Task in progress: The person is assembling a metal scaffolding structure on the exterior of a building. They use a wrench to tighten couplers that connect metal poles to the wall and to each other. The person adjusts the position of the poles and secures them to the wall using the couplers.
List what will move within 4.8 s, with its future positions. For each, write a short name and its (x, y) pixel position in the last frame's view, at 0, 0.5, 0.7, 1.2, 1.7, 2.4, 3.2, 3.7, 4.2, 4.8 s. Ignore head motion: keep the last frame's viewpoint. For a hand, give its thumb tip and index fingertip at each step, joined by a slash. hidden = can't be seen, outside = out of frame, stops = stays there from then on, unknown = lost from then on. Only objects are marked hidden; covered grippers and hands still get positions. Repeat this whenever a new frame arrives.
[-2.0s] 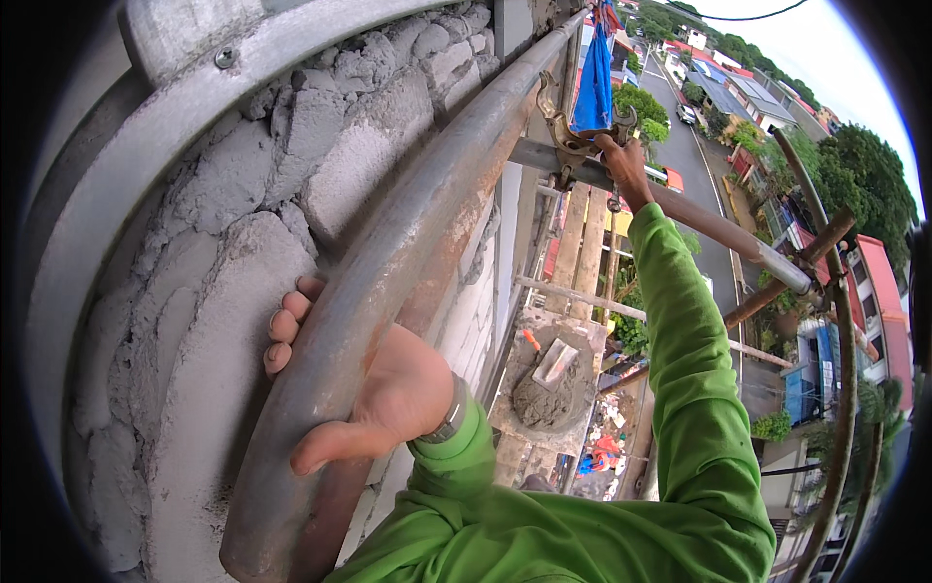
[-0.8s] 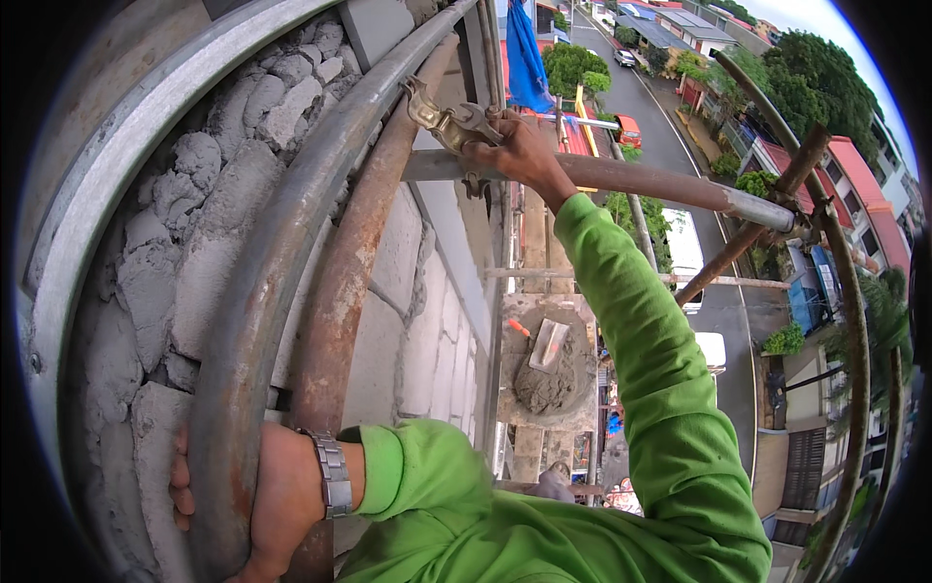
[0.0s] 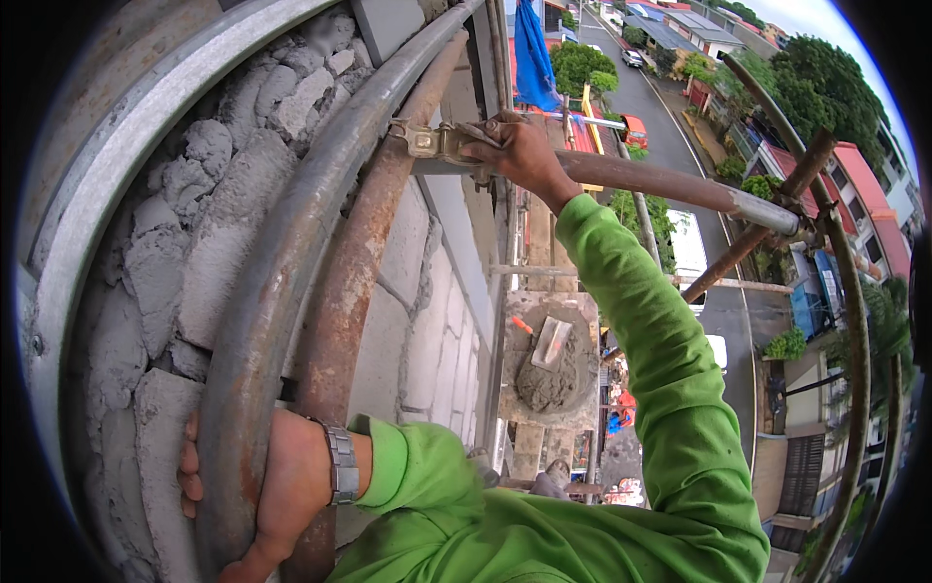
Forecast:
grey steel scaffold pole: (288, 240) (310, 227) (312, 228) (320, 226) (332, 238) (336, 236) (287, 288) (290, 276) (299, 267) (302, 284)
silver combination wrench: (481, 137) (478, 134) (478, 129) (477, 125) (480, 121) (479, 125) (463, 132) (464, 107) (464, 99) (488, 160)
brass-coloured scaffold coupler: (444, 143) (448, 148) (448, 148) (448, 146) (449, 148) (444, 147) (442, 162) (440, 146) (441, 138) (450, 143)
left hand: outside/(185, 499) outside/(187, 515) outside/(193, 527) outside/(202, 528) outside/(217, 534) outside/(204, 525) outside/(212, 528) outside/(207, 534) outside/(218, 522) outside/(237, 533)
right hand: (468, 151)/(471, 135) (480, 144)/(479, 138) (480, 139)/(484, 137) (484, 141)/(494, 142) (480, 139)/(492, 143) (479, 142)/(483, 131) (467, 142)/(489, 148) (454, 126)/(464, 137) (453, 122)/(458, 128) (456, 114)/(459, 121)

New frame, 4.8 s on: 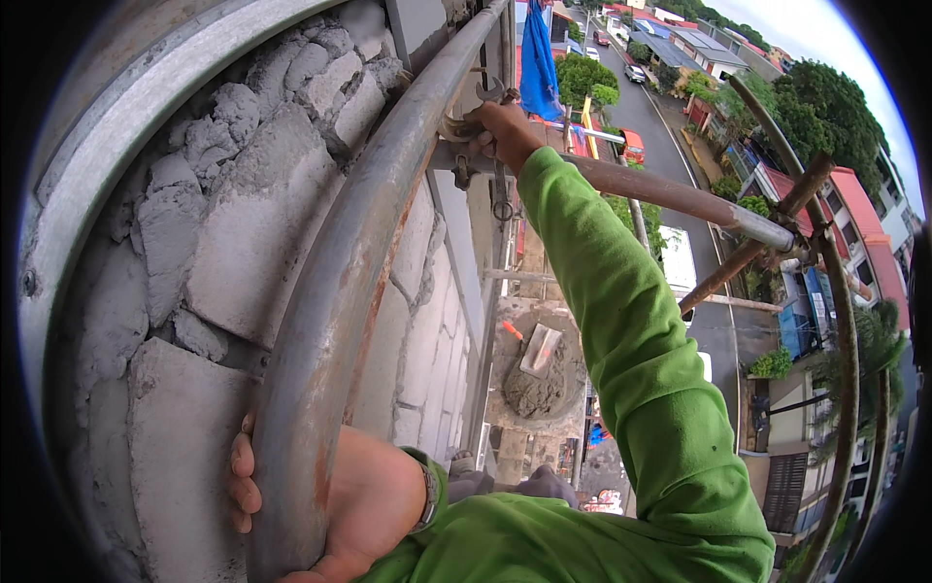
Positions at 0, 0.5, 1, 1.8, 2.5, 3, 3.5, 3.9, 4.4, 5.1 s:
grey steel scaffold pole: (349, 233) (333, 233) (327, 227) (347, 237) (339, 250) (361, 286) (294, 243) (319, 232) (340, 244) (336, 276)
silver combination wrench: (497, 153) (512, 152) (546, 154) (527, 131) (512, 114) (504, 112) stops
left hand: outside/(236, 522) (252, 552)/(222, 498) (249, 529)/(226, 499) (223, 516)/(228, 485) (257, 494)/(227, 388) outside (259, 525)/(240, 493) (273, 555)/(281, 518) (311, 552)/(304, 531) (329, 546)/(308, 523)
right hand: (469, 106)/(471, 113) (472, 108)/(472, 121) (515, 102)/(511, 110) (515, 133)/(522, 124) (493, 123)/(511, 127) (482, 124)/(508, 132) (483, 124)/(505, 132) (485, 124)/(504, 130) (483, 124)/(501, 130) (477, 121)/(504, 128)

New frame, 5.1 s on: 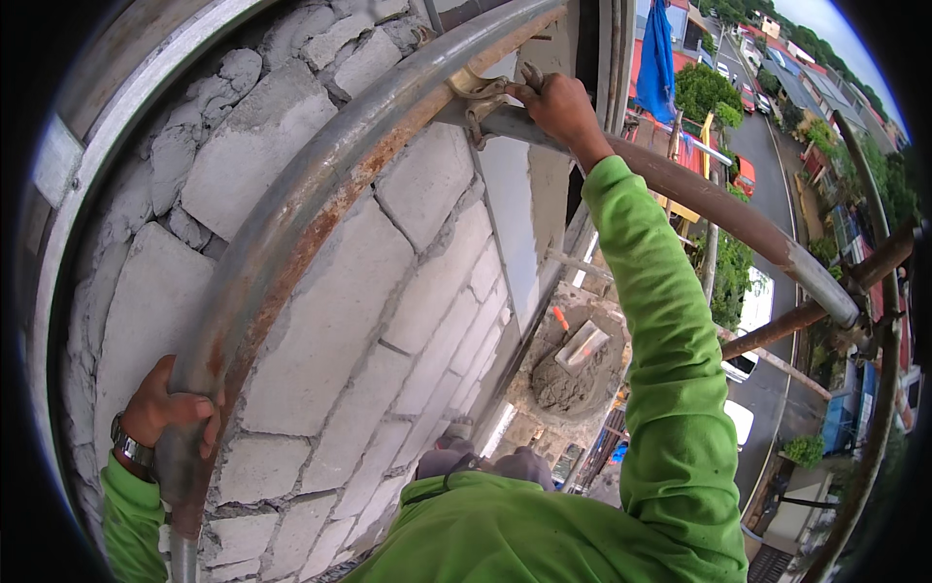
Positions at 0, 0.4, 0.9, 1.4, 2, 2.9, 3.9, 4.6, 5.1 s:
grey steel scaffold pole: (288, 207) (282, 178) (259, 196) (259, 191) (293, 154) (282, 165) (283, 173) (277, 209) (462, 22)
silver combination wrench: (533, 80) (530, 82) (534, 83) (531, 84) (566, 155) (540, 85) (537, 82) (568, 134) (535, 88)
brass-coloured scaffold coupler: (478, 95) (474, 91) (478, 90) (475, 90) (476, 91) (483, 93) (480, 92) (491, 93) (501, 97)
left hand: (207, 408)/(214, 392) (183, 389)/(193, 363) (178, 381)/(189, 341) (199, 336)/(197, 288) (256, 210)/(277, 211) (278, 183)/(301, 192) (286, 195)/(296, 193) (364, 158)/(362, 71) (470, 116)/(507, 78)
right hand: (505, 89)/(540, 102) (508, 91)/(537, 105) (510, 87)/(542, 101) (505, 90)/(541, 108) (506, 90)/(544, 110) (515, 90)/(542, 105) (513, 88)/(533, 98) (526, 90)/(549, 100) (515, 91)/(539, 104)

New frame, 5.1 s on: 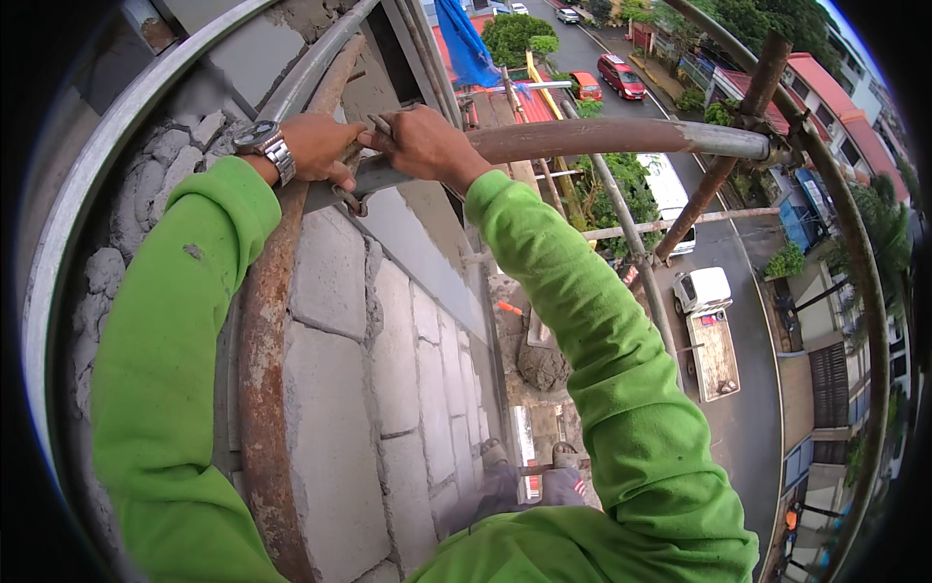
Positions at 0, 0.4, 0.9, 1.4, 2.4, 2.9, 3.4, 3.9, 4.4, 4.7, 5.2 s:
silver combination wrench: (382, 127) (440, 212) (366, 268) (363, 264) (368, 292) (367, 285) (410, 231) (428, 182) (387, 202) (380, 203) (443, 251)
brass-coloured scaffold coupler: (354, 153) (353, 158) (359, 160) (357, 158) (358, 162) (360, 163) (362, 163) (374, 164) (363, 163) stops
left hand: (336, 188)/(350, 131) (332, 191)/(355, 141) (334, 190)/(354, 141) (332, 193)/(354, 142) (337, 188)/(360, 139) (339, 189)/(361, 140) (348, 189)/(398, 148) (354, 190)/(404, 143) (342, 192)/(363, 143) stops
right hand: (364, 140)/(392, 140) (416, 194)/(418, 194) (379, 205)/(361, 207) (374, 203)/(353, 210) (357, 236)/(349, 248) (353, 225)/(350, 237) (439, 249)/(431, 235) (458, 170)/(453, 160) (366, 188)/(372, 165) (375, 192)/(370, 181) (447, 261)/(456, 265)

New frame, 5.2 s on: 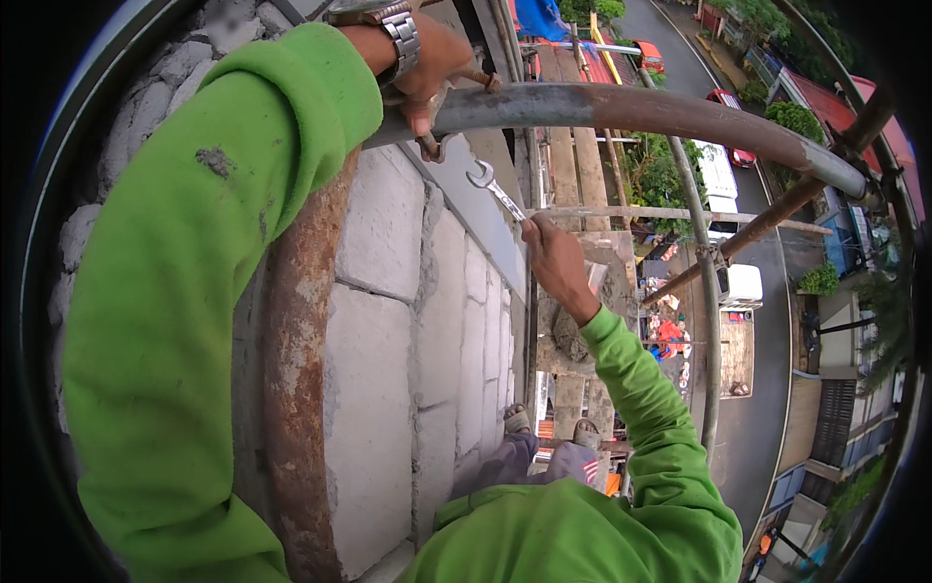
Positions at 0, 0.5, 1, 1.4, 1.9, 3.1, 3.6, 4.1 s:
silver combination wrench: (517, 213) (447, 247) (480, 221) (510, 138) (456, 142) (453, 243) (518, 170) (460, 150)
right hand: (522, 225)/(529, 231) (439, 255)/(442, 261) (476, 227)/(464, 231) (531, 142)/(520, 123) (513, 112)/(509, 100) (444, 244)/(429, 256) (533, 186)/(533, 176) (478, 112)/(471, 99)

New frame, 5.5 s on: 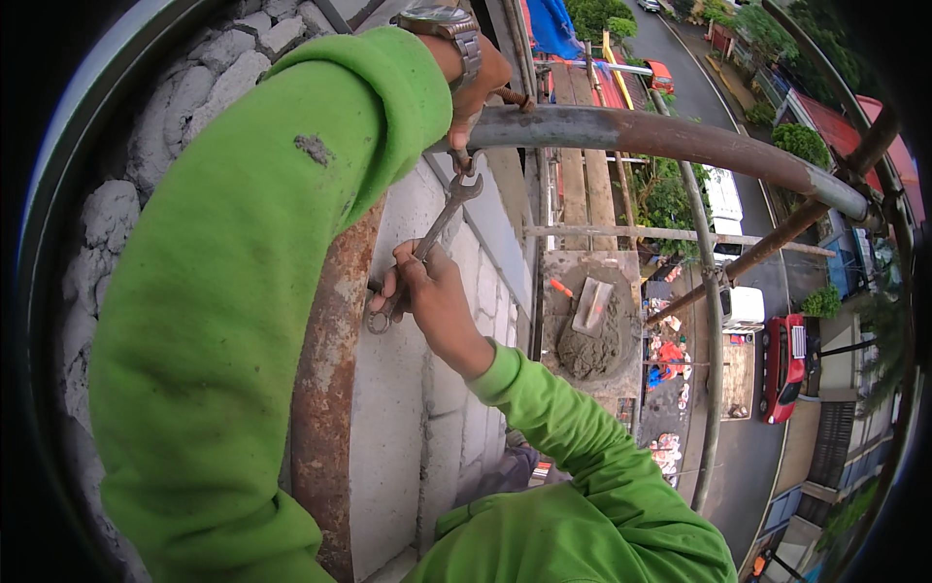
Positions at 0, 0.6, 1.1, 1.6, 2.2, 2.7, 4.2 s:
silver combination wrench: (425, 248) (450, 246) (537, 205) (480, 161) (534, 258) (470, 253) (529, 238)
right hand: (406, 256)/(397, 259) (438, 249)/(423, 258) (547, 224)/(540, 223) (529, 128)/(516, 107) (537, 272)/(536, 274) (465, 252)/(457, 258) (518, 251)/(515, 267)

